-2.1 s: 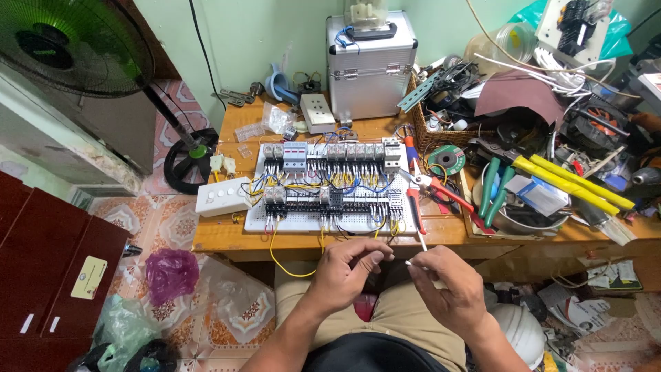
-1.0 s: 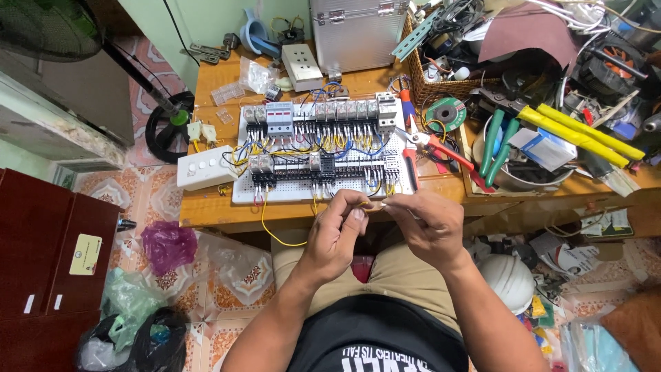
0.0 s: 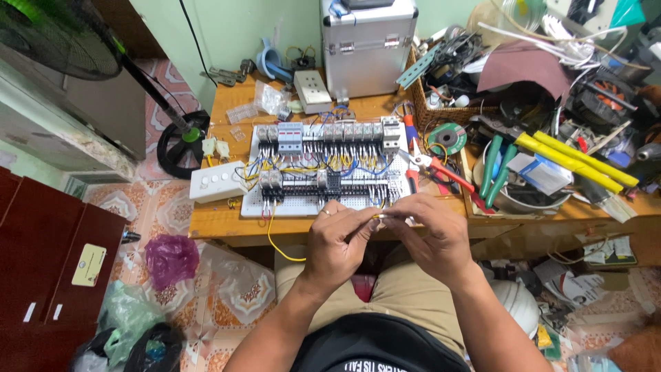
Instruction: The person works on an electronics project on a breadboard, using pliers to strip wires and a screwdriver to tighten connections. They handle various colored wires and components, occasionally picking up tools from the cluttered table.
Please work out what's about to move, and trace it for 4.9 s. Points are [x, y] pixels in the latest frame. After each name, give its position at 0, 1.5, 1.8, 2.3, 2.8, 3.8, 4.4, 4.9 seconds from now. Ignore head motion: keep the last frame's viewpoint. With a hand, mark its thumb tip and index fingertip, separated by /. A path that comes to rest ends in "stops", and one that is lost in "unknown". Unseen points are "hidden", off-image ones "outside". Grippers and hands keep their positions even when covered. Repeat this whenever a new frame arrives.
short yellow wire: [376, 217] [375, 228] [382, 232] [382, 226] [384, 236] [380, 238] [375, 217] [378, 221]
thin white sleeve tube: [390, 217] [383, 213] [390, 218] [418, 225] [417, 228] [400, 230] [401, 219] [398, 216]
left hand: [377, 217]/[383, 214] [376, 229]/[378, 210] [379, 231]/[384, 227] [377, 226]/[380, 226] [381, 242]/[381, 232] [378, 244]/[376, 239] [372, 222]/[371, 219] [378, 224]/[377, 221]
right hand: [383, 217]/[382, 215] [383, 231]/[376, 227] [389, 231]/[388, 230] [400, 233]/[405, 217] [422, 236]/[412, 222] [409, 230]/[407, 228] [392, 219]/[393, 215] [387, 216]/[389, 211]

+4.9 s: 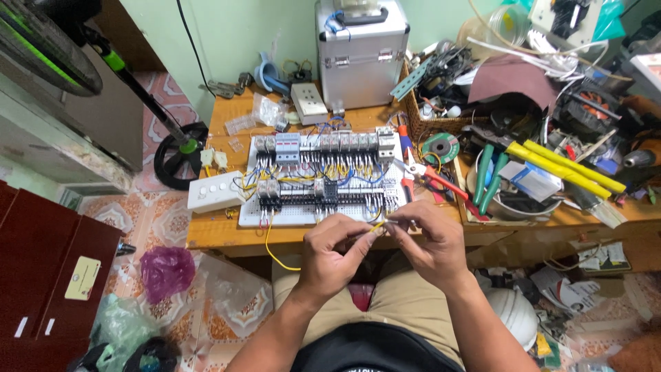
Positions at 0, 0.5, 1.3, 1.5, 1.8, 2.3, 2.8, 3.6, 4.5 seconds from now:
short yellow wire: [376, 226] [379, 248] [376, 258] [373, 257] [369, 252] [315, 248] [303, 266] [314, 274] [359, 222]
thin white sleeve tube: [395, 221] [392, 228] [391, 236] [392, 234] [380, 229] [384, 111] [365, 116] [371, 116] [371, 116]
red-handled cutting pliers: [419, 178] [419, 178] [419, 178] [419, 178] [419, 178] [419, 178] [419, 178] [415, 182] [403, 223]
left hand: [375, 229]/[375, 227] [378, 250]/[378, 244] [380, 260]/[376, 258] [373, 259]/[371, 259] [363, 255]/[363, 252] [313, 253]/[314, 248] [301, 267]/[304, 273] [314, 272]/[316, 280] [354, 209]/[354, 207]
right hand: [384, 222]/[386, 217] [391, 251]/[389, 243] [392, 256]/[391, 246] [390, 252]/[391, 249] [381, 248]/[375, 240] [392, 111]/[387, 100] [360, 107]/[362, 102] [404, 202]/[420, 164] [420, 256]/[402, 203]

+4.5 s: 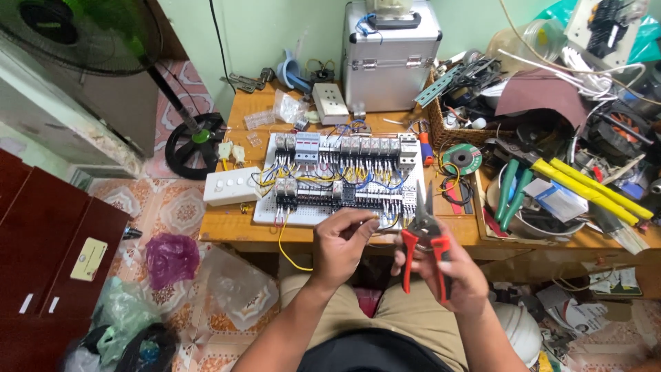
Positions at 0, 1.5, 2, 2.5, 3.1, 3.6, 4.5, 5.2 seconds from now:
short yellow wire: [380, 231] [394, 239] [396, 246] [406, 248] [379, 268] [294, 275] hidden hidden
red-handled cutting pliers: [424, 236] [420, 256] [425, 256] [418, 263] [396, 273] [330, 205] [337, 129] [438, 187]
left hand: [376, 218]/[376, 216] [402, 243]/[404, 243] [404, 249]/[413, 245] [411, 248]/[413, 250] [378, 267]/[382, 269] [292, 278]/[305, 262] [266, 285]/[272, 280] [304, 260]/[306, 258]
right hand: [441, 271]/[424, 215] [417, 265]/[414, 232] [421, 263]/[420, 237] [416, 292]/[412, 242] [394, 298]/[384, 252] [330, 219]/[301, 181] [323, 146]/[319, 105] [423, 190]/[442, 173]

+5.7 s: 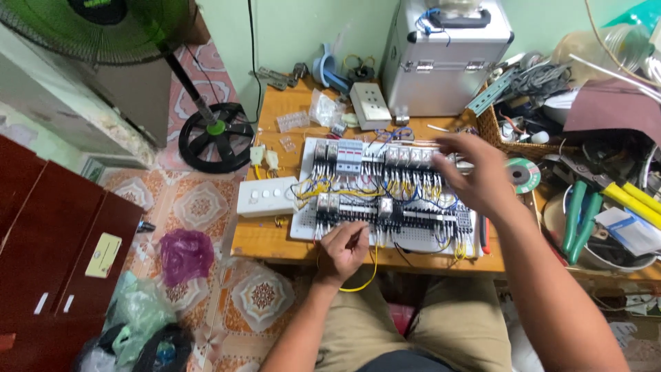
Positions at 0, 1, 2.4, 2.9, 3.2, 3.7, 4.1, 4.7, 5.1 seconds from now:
short yellow wire: hidden hidden hidden hidden hidden hidden hidden [405, 258] [451, 264]
small metal crimp terminal: hidden hidden [483, 247] [526, 309] [505, 306] [499, 305] [503, 308] [476, 287] [471, 257]
left hand: [366, 232]/[367, 226] [361, 226]/[361, 223] [361, 226]/[365, 223] [365, 230]/[363, 224] [365, 230]/[364, 223] [365, 230]/[364, 223] [366, 230]/[364, 225] [398, 255]/[402, 247] [449, 270]/[452, 260]
right hand: [434, 159]/[432, 139] [331, 109]/[331, 113] [483, 252]/[484, 237] [527, 312]/[524, 305] [508, 308]/[504, 302] [502, 309]/[498, 304] [507, 313]/[503, 309] [480, 293]/[476, 284] [486, 256]/[479, 249]

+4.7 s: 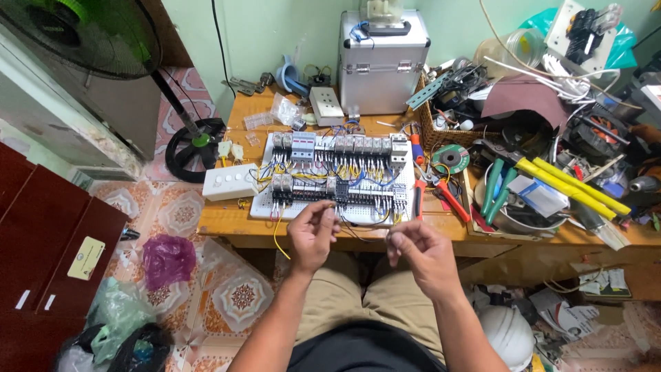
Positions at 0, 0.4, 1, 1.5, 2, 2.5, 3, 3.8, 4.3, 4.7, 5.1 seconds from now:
short yellow wire: [337, 215] [362, 208] [368, 210] [368, 217] [374, 232] [385, 241] [356, 247] [338, 234] [355, 226] [359, 230] [356, 241]
yellow-handled crimping tool: [550, 176] [550, 176] [550, 176] [550, 176] [550, 176] [550, 176] [545, 175] [626, 158] [494, 272] [421, 259] [420, 251]
small metal crimp terminal: [390, 232] [373, 199] [371, 204] [370, 214] [377, 228] hidden hidden hidden hidden hidden hidden
left hand: [330, 212]/[334, 206] [359, 212]/[364, 206] [366, 215]/[370, 207] [368, 218]/[369, 208] [374, 237]/[379, 220] [380, 248]/[388, 235] [352, 251]/[358, 239] [334, 239]/[337, 225] [350, 232]/[356, 218] [358, 236]/[363, 223] [355, 244]/[366, 232]
right hand: [393, 236]/[391, 230] [384, 196]/[380, 193] [377, 199]/[373, 198] [375, 206]/[372, 202] [376, 229]/[374, 224] [414, 237]/[420, 226] [572, 192]/[584, 183] [619, 190]/[643, 174] [475, 285]/[461, 273] [425, 274]/[416, 231] [433, 271]/[415, 231]

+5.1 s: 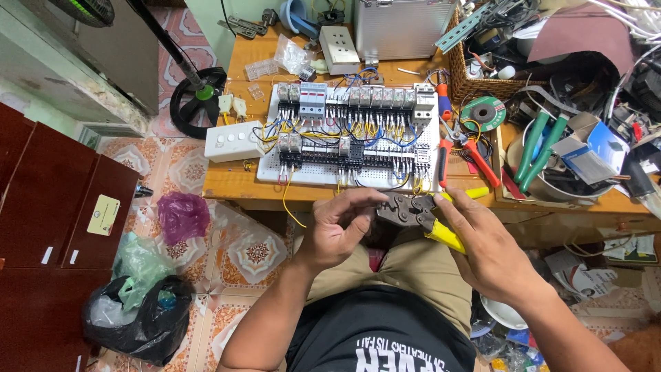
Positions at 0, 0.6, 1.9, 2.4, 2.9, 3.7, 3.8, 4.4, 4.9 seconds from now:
short yellow wire: [372, 212] [375, 216] hidden hidden hidden [395, 228] [387, 232] [374, 203] [407, 199]
yellow-handled crimping tool: [439, 215] [445, 222] [438, 237] [432, 241] [430, 246] [542, 217] [595, 183] [590, 133] [607, 135]
left hand: [371, 216]/[384, 202] [376, 214]/[390, 203] [390, 224]/[405, 217] [386, 230]/[397, 219] [396, 232]/[407, 219] [398, 239]/[393, 230] [385, 233]/[384, 224] [379, 213]/[373, 198] [401, 200]/[401, 192]
right hand: [455, 243]/[439, 200] [457, 232]/[441, 203] [436, 248]/[433, 235] [442, 262]/[445, 235] [436, 257]/[439, 261] [523, 241]/[502, 230] [569, 217]/[566, 221] [608, 142]/[627, 136] [430, 196]/[425, 178]

